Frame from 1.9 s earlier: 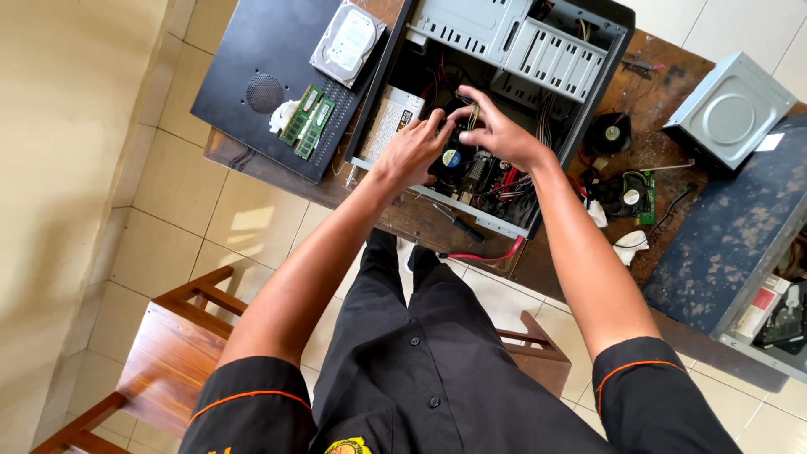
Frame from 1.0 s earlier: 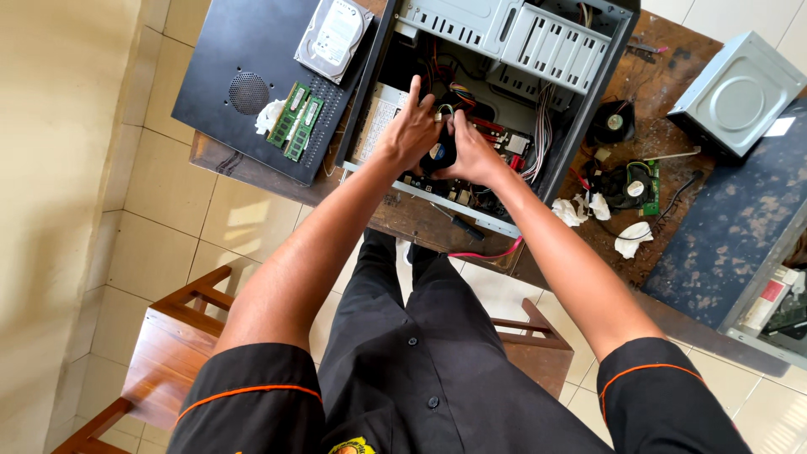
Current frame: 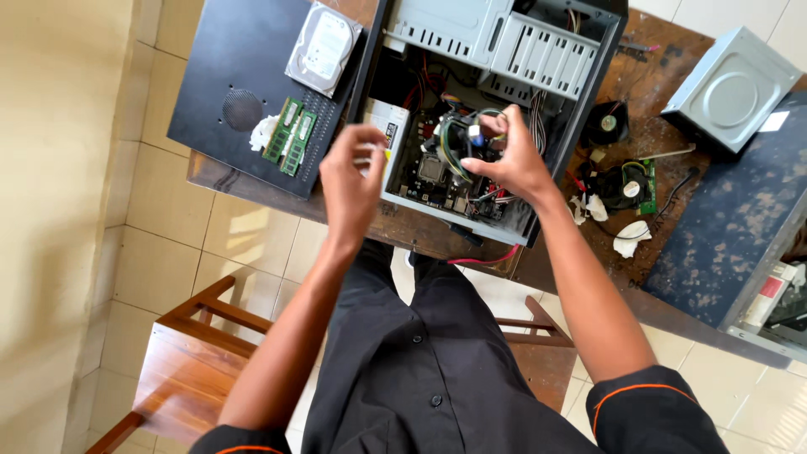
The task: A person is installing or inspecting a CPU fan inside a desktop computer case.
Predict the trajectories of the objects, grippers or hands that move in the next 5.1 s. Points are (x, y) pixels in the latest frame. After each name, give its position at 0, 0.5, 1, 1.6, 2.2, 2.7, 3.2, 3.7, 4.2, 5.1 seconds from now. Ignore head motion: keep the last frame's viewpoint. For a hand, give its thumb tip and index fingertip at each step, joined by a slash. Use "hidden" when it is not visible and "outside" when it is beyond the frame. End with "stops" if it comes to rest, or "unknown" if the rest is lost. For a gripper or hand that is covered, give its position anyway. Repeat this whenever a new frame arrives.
black Intel CPU fan with heatsink and cable: (464, 143) (537, 207) (668, 257) (693, 270) (654, 273) (633, 220) (599, 182) (601, 188) (597, 167) (626, 167)
left hand: (385, 146)/(388, 133) (503, 243)/(528, 209) (614, 305)/(687, 275) (657, 314)/(686, 301) (569, 327)/(595, 309) (543, 246)/(576, 286) (544, 262)/(551, 242) (533, 224)/(553, 262) (575, 247)/(606, 282) (386, 90)/(422, 91)
right hand: (460, 164)/(500, 131) (549, 202)/(612, 135) (714, 206)/(702, 75) (729, 222)/(726, 115) (691, 248)/(736, 86) (701, 214)/(769, 52) (638, 148)/(748, 61) (633, 153)/(742, 127) (659, 119)/(738, 110) (652, 192)/outside

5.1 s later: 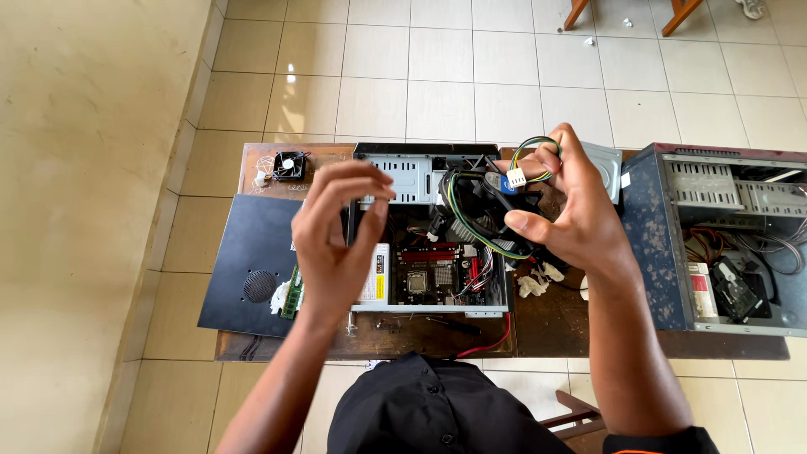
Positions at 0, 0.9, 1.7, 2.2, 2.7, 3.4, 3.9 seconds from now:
black Intel CPU fan with heatsink and cable: (490, 208) (495, 246) (424, 227) (415, 224) (420, 232) (454, 231) (438, 201)
left hand: (387, 201)/(399, 196) (474, 285)/(462, 261) (381, 199)/(410, 173) (378, 195)/(417, 189) (382, 195)/(412, 186) (483, 251)/(441, 182) (484, 219)/(435, 175)
right hand: (507, 214)/(552, 174) (522, 230)/(507, 159) (495, 205)/(495, 226) (457, 254)/(460, 232) (464, 247)/(463, 246) (555, 238)/(562, 226) (399, 362)/(402, 350)

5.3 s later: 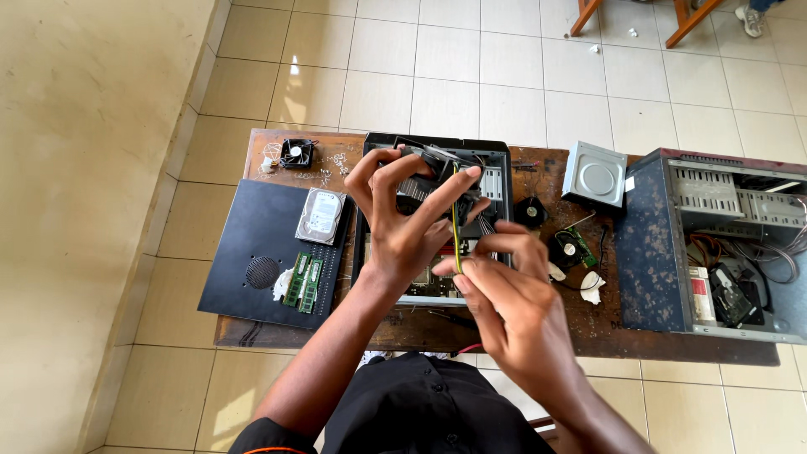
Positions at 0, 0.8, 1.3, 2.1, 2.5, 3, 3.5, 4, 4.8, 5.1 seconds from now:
black Intel CPU fan with heatsink and cable: (440, 190) (468, 206) (464, 197) (467, 192) (466, 192) (468, 201) (476, 203) (494, 212) (481, 198) (477, 192)
left hand: (486, 186)/(474, 171) (511, 239)/(472, 188) (487, 225)/(454, 168) (448, 195)/(425, 153) (459, 204)/(432, 156) (456, 202)/(428, 167) (465, 205)/(434, 170) (472, 210)/(452, 175) (450, 191)/(450, 161) (440, 180)/(454, 160)
right hand: (463, 274)/(446, 268) (522, 230)/(534, 237) (528, 243)/(530, 247) (547, 246)/(546, 246) (557, 256)/(554, 260) (538, 241)/(543, 240) (520, 249)/(526, 259) (539, 235)/(546, 252) (526, 212)/(526, 216) (532, 198)/(535, 195)

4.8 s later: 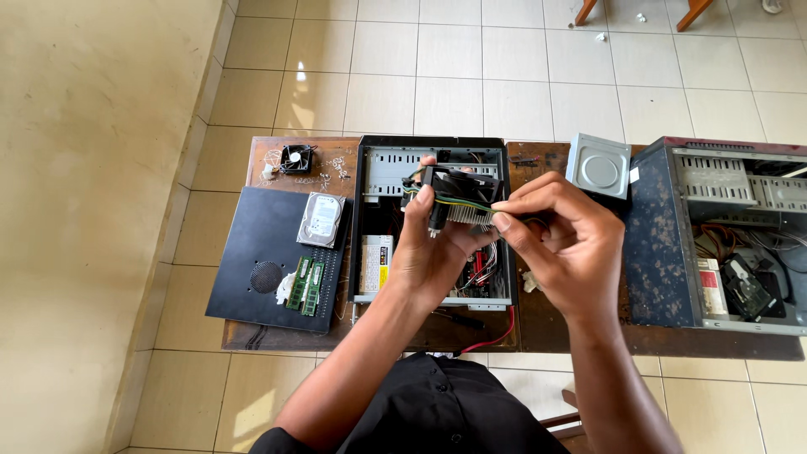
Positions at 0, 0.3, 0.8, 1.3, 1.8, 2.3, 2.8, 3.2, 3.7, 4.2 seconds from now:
black Intel CPU fan with heatsink and cable: (459, 198) (456, 193) (445, 188) (444, 196) (449, 205) (459, 217) (462, 211) (470, 214) (443, 216) (447, 208)
left hand: (428, 192)/(432, 162) (419, 181)/(436, 161) (396, 178)/(424, 154) (395, 189)/(423, 156) (395, 210)/(425, 156) (407, 222)/(432, 159) (414, 199)/(443, 159) (423, 183)/(466, 179) (463, 214)/(427, 178) (474, 227)/(431, 177)
right hand: (501, 211)/(502, 215) (506, 197)/(509, 194) (494, 203)/(499, 201) (487, 221)/(487, 210) (500, 240)/(519, 238) (513, 261)/(543, 261) (512, 252)/(530, 252) (506, 237)/(524, 243) (474, 257)/(483, 254) (488, 246)/(497, 246)

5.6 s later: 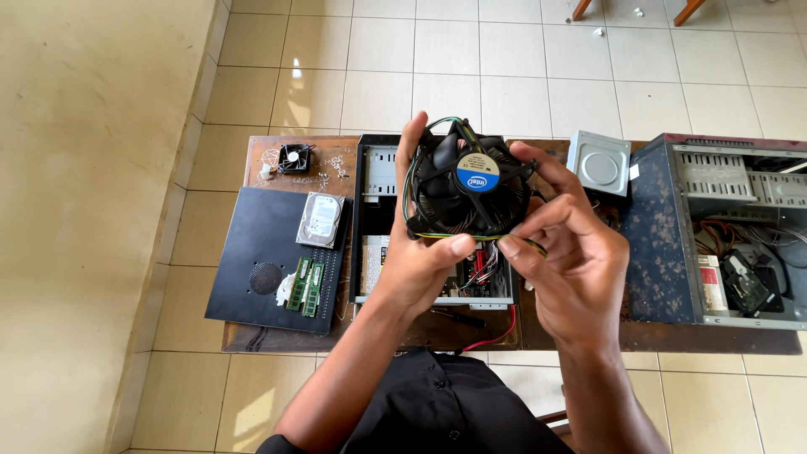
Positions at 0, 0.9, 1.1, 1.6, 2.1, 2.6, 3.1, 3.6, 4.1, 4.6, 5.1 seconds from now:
black Intel CPU fan with heatsink and cable: (469, 185) (473, 186) (473, 186) (481, 173) (465, 176) (467, 187) (475, 194) (485, 195) (478, 193) (484, 196) (466, 198)
left hand: (475, 239)/(422, 120) (475, 242)/(456, 154) (470, 244)/(455, 154) (505, 246)/(452, 125) (487, 212)/(497, 208) (484, 224)/(491, 214) (492, 234)/(500, 220) (494, 237)/(504, 225) (510, 240)/(507, 232) (490, 236)/(503, 221) (484, 240)/(462, 202)
right hand: (506, 236)/(518, 244) (504, 237)/(514, 244) (502, 238)/(511, 243) (524, 214)/(534, 220) (519, 212)/(534, 223) (519, 217)/(535, 230) (524, 228)/(548, 243) (536, 226)/(556, 239) (528, 233)/(550, 252) (532, 226)/(533, 240) (547, 202)/(527, 186)

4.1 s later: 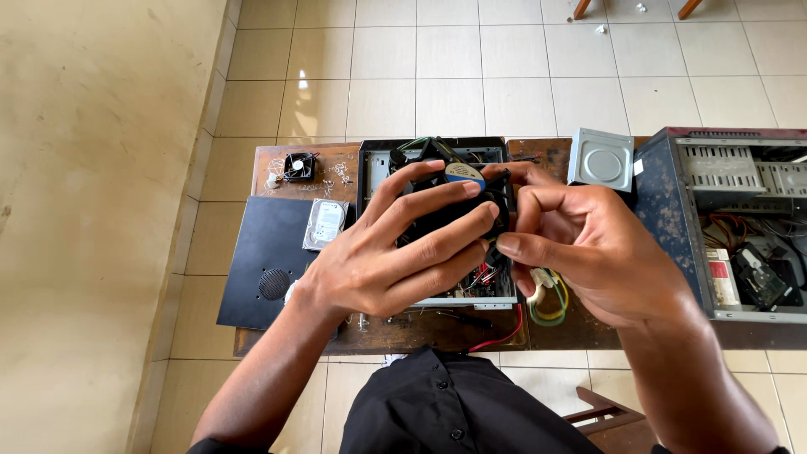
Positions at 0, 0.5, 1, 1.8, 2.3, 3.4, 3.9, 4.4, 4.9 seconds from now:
black Intel CPU fan with heatsink and cable: (453, 202) (458, 205) (443, 207) (441, 214) (407, 245) (413, 239) (439, 246) (457, 262) (453, 275)
left hand: (485, 247)/(481, 239) (462, 244)/(475, 229) (461, 247)/(436, 212) (293, 173)/(288, 90) (362, 211)/(397, 186) (415, 251)/(376, 215) (392, 211)/(423, 230) (417, 238)/(415, 229) (418, 252)/(425, 248)
right hand: (503, 240)/(527, 258) (506, 232)/(511, 246) (521, 208)/(505, 192) (499, 203)/(450, 145) (457, 222)/(413, 177) (406, 277)/(425, 204) (430, 273)/(439, 215) (454, 286)/(450, 233) (457, 303)/(443, 252)

